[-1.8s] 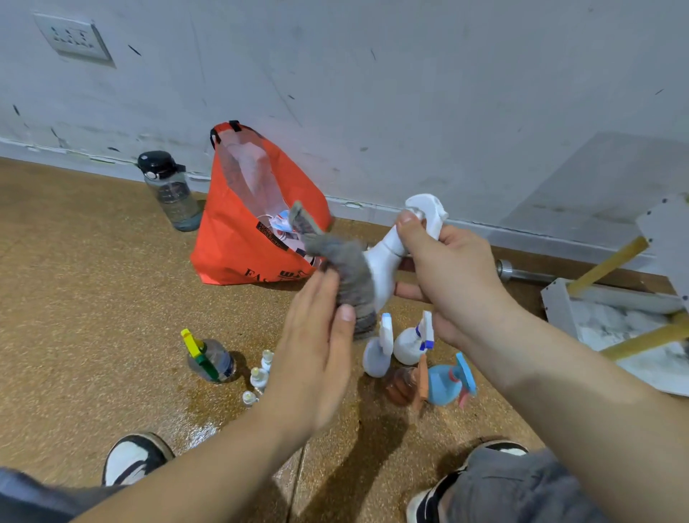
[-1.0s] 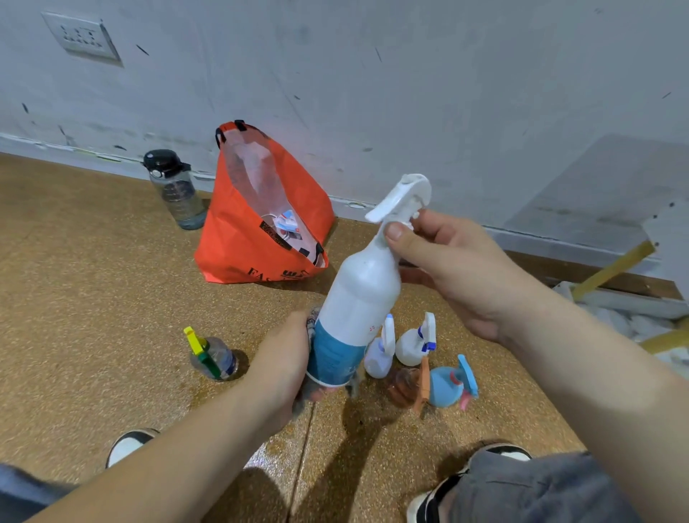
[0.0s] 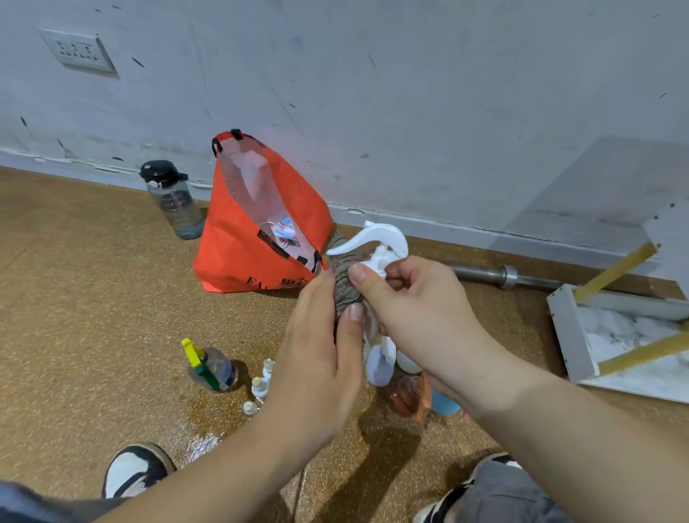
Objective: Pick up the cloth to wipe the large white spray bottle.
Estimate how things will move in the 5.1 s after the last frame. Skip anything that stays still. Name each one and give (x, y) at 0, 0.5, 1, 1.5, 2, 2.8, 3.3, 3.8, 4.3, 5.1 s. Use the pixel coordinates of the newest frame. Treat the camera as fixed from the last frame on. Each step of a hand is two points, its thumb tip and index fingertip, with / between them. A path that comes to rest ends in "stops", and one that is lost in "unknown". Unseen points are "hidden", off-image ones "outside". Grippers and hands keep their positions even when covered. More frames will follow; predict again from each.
gray striped cloth: (346, 278) (326, 375) (312, 319) (304, 276) (314, 287) (279, 251) (332, 302) (313, 267) (333, 311) (305, 359)
large white spray bottle with teal label: (375, 286) (372, 313) (376, 311) (345, 335) (341, 334) (351, 323) (345, 340) (350, 342) (357, 367) (337, 344)
left hand: (351, 301)/(352, 270) (322, 324)/(332, 320) (302, 293)/(316, 309) (335, 269)/(306, 295) (342, 272)/(311, 309) (294, 246)/(300, 264) (336, 274)/(360, 298) (302, 248)/(337, 259) (315, 309)/(338, 323) (294, 349)/(302, 358)
right hand: (358, 267)/(368, 290) (387, 238)/(392, 270) (394, 240)/(406, 274) (349, 285)/(348, 294) (351, 298)/(347, 294) (377, 264)/(356, 250) (354, 278)/(335, 264) (347, 290)/(333, 270) (348, 313)/(352, 311) (354, 317)/(353, 315)

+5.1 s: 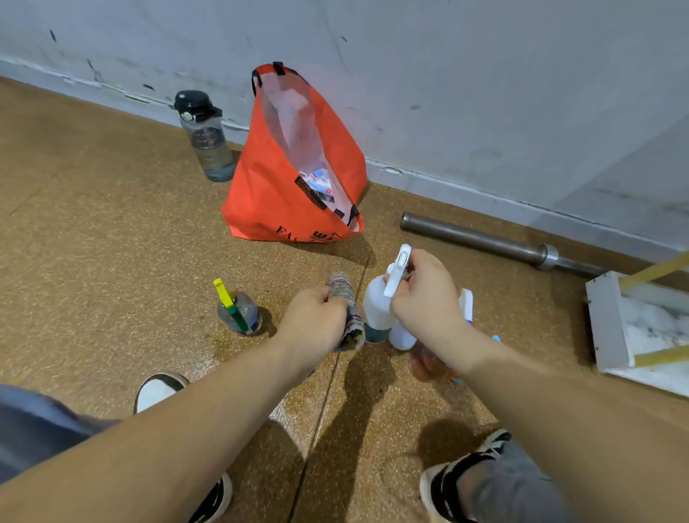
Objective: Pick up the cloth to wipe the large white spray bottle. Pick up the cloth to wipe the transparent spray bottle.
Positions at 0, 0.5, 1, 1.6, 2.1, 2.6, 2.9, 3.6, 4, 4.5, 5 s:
gray striped cloth: (347, 313) (356, 378) (333, 379) (261, 375) (228, 345) (202, 336) (192, 354) (356, 380) (326, 243) (390, 247) (340, 229)
large white spray bottle with teal label: (380, 302) (395, 354) (407, 369) stops
transparent spray bottle with yellow-green trigger: (237, 311) (237, 311) (237, 311) (237, 311) (176, 300) (176, 308) (60, 411) (420, 330) (417, 267) (421, 288) (418, 300)
left hand: (337, 301)/(343, 311) (352, 363)/(347, 352) (326, 368)/(330, 378) (241, 349)/(255, 336) (242, 296)/(221, 323) (219, 275)/(198, 293) (248, 258)/(197, 284) (399, 293)/(366, 305) (343, 117)/(323, 200) (421, 245)/(424, 232) (357, 204)/(360, 217)
right hand: (399, 277)/(398, 274) (407, 346)/(406, 343) (427, 373)/(425, 379) (288, 347)/(306, 364) (279, 327)/(284, 347) (276, 315)/(276, 327) (262, 285)/(276, 267) (374, 303)/(375, 305) (386, 294)/(374, 285) (398, 306)/(381, 298) (398, 319)/(389, 316)

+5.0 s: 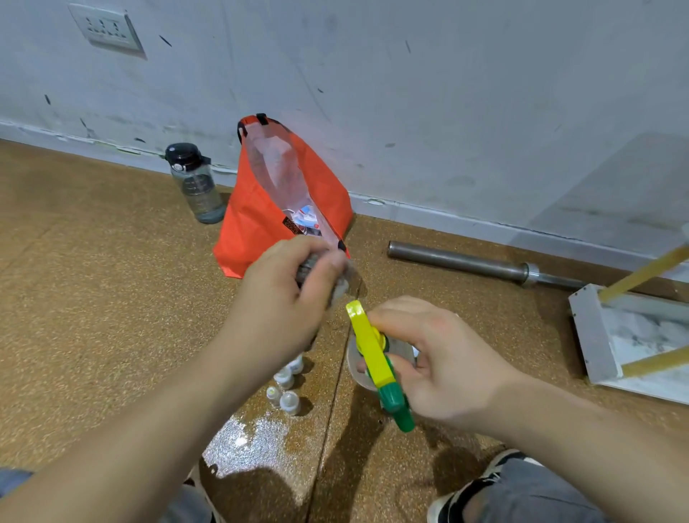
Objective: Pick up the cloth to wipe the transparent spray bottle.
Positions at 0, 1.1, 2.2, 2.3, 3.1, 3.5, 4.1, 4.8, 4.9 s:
gray striped cloth: (323, 275) (388, 291) (336, 299) (318, 284) (339, 262) (334, 319) (329, 318) (340, 314) (350, 313)
transparent spray bottle with yellow-green trigger: (375, 361) (383, 359) (387, 330) (381, 329) (358, 337) (364, 328) (371, 305) (379, 285) (385, 281)
left hand: (336, 252)/(341, 262) (385, 285)/(395, 268) (350, 286)/(342, 289) (326, 266)/(323, 264) (339, 259)/(358, 262) (337, 265)/(354, 263) (328, 262)/(351, 263) (330, 294)/(318, 261) (342, 295)/(328, 259)
right hand: (383, 355)/(374, 353) (382, 334)/(359, 321) (385, 266)/(391, 269) (385, 266)/(383, 266) (369, 256)/(360, 253) (365, 261)/(363, 253) (399, 223)/(394, 234) (417, 229)/(413, 234) (426, 226)/(423, 231)

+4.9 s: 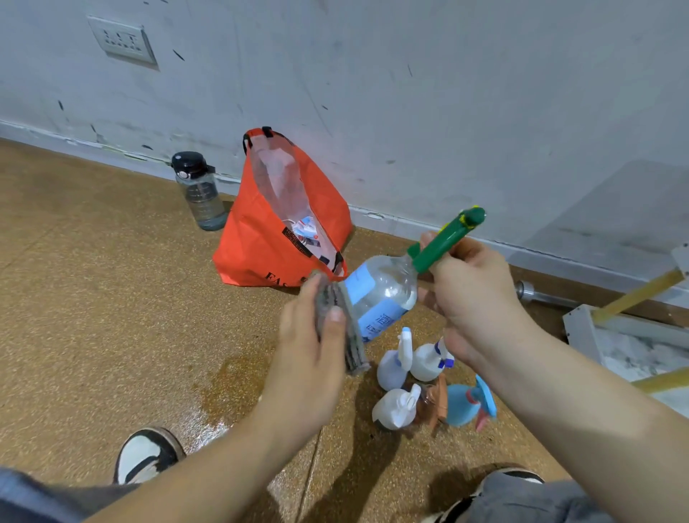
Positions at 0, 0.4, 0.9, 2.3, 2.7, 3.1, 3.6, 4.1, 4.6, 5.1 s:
gray striped cloth: (342, 324) (331, 319) (325, 366) (373, 313) (337, 307) (310, 335) (316, 319) (351, 291) (364, 310) (383, 363)
transparent spray bottle with yellow-green trigger: (379, 293) (372, 292) (351, 300) (384, 307) (369, 337) (362, 326) (361, 294) (378, 309) (381, 305) (370, 385)
left hand: (335, 305)/(324, 270) (326, 294)/(320, 266) (313, 289)/(351, 316) (372, 314)/(380, 285) (344, 290)/(359, 304) (325, 306)/(351, 303) (304, 301)/(306, 279) (362, 309)/(341, 244) (378, 324)/(368, 263) (398, 337)/(398, 314)
right hand: (418, 242)/(415, 247) (414, 246)/(409, 247) (399, 229)/(383, 231) (379, 258)/(373, 276) (374, 253)/(372, 272) (387, 241)/(380, 263) (410, 215)/(409, 250) (387, 241)/(394, 272) (381, 250)/(387, 279) (384, 299)/(358, 276)

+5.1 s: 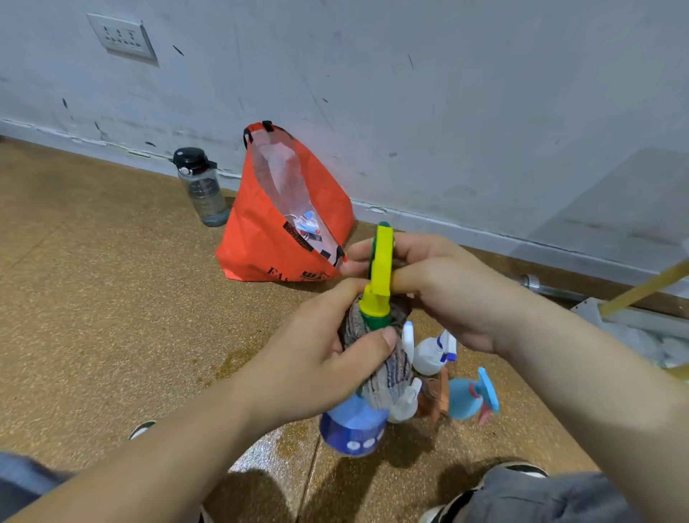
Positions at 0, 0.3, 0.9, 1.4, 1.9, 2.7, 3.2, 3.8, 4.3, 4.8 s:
gray striped cloth: (377, 356) (369, 344) (354, 308) (364, 315) (354, 317) (348, 303) (343, 369) (323, 296) (324, 330) (336, 351)
transparent spray bottle with yellow-green trigger: (364, 377) (362, 367) (373, 319) (365, 339) (366, 333) (371, 333) (368, 312) (378, 301) (365, 320) (373, 298)
left hand: (392, 329)/(392, 307) (382, 326)/(391, 283) (370, 305)/(358, 278) (375, 299)/(371, 271) (361, 309)/(371, 271) (377, 300)/(362, 290) (321, 314)/(351, 322) (310, 267)/(331, 269) (332, 320)/(360, 330) (329, 324)/(347, 330)
right hand: (380, 292)/(353, 269) (395, 282)/(372, 256) (349, 258)/(388, 267) (364, 236)/(372, 233) (370, 237)/(378, 232) (361, 250)/(379, 254) (406, 211)/(407, 212) (409, 213)/(416, 216) (407, 214)/(410, 216) (438, 216)/(433, 227)

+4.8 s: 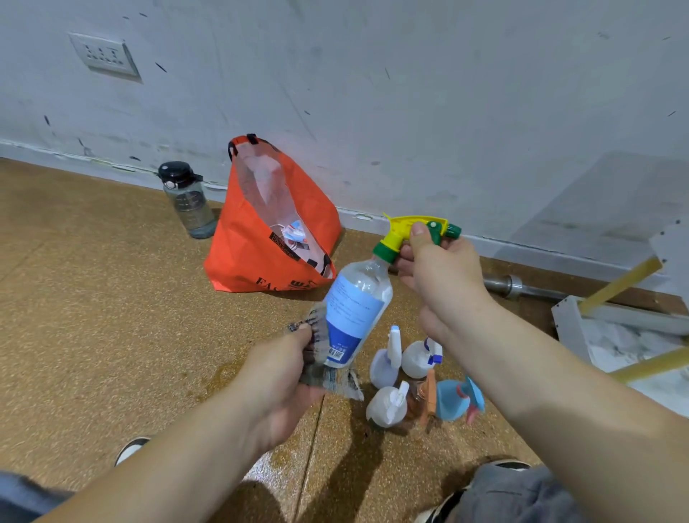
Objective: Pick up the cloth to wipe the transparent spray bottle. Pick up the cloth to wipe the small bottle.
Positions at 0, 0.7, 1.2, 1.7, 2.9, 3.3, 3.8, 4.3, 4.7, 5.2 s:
gray striped cloth: (321, 358) (310, 304) (319, 342) (330, 351) (259, 441) (222, 417) (223, 405) (241, 352) (311, 314) (318, 330)
transparent spray bottle with yellow-green trigger: (356, 305) (344, 327) (352, 306) (377, 291) (388, 334) stops
small bottle with white cap: hidden hidden hidden hidden hidden hidden (277, 411) (285, 371) (328, 318) (336, 288)
left hand: (313, 332)/(331, 337) (312, 300)/(326, 296) (308, 305)/(304, 304) (325, 323)/(325, 330) (269, 405)/(275, 413) (220, 406)/(218, 415) (222, 405)/(219, 414) (231, 323)/(248, 336) (311, 345)/(307, 280) (300, 287)/(323, 282)
right hand: (414, 224)/(411, 235) (344, 245)/(356, 245) (348, 260)/(363, 258) (390, 274)/(400, 275) (278, 369)/(286, 367) (256, 395)/(266, 382) (273, 406)/(270, 414) (291, 340)/(291, 348) (323, 304)/(313, 320) (350, 252)/(339, 251)

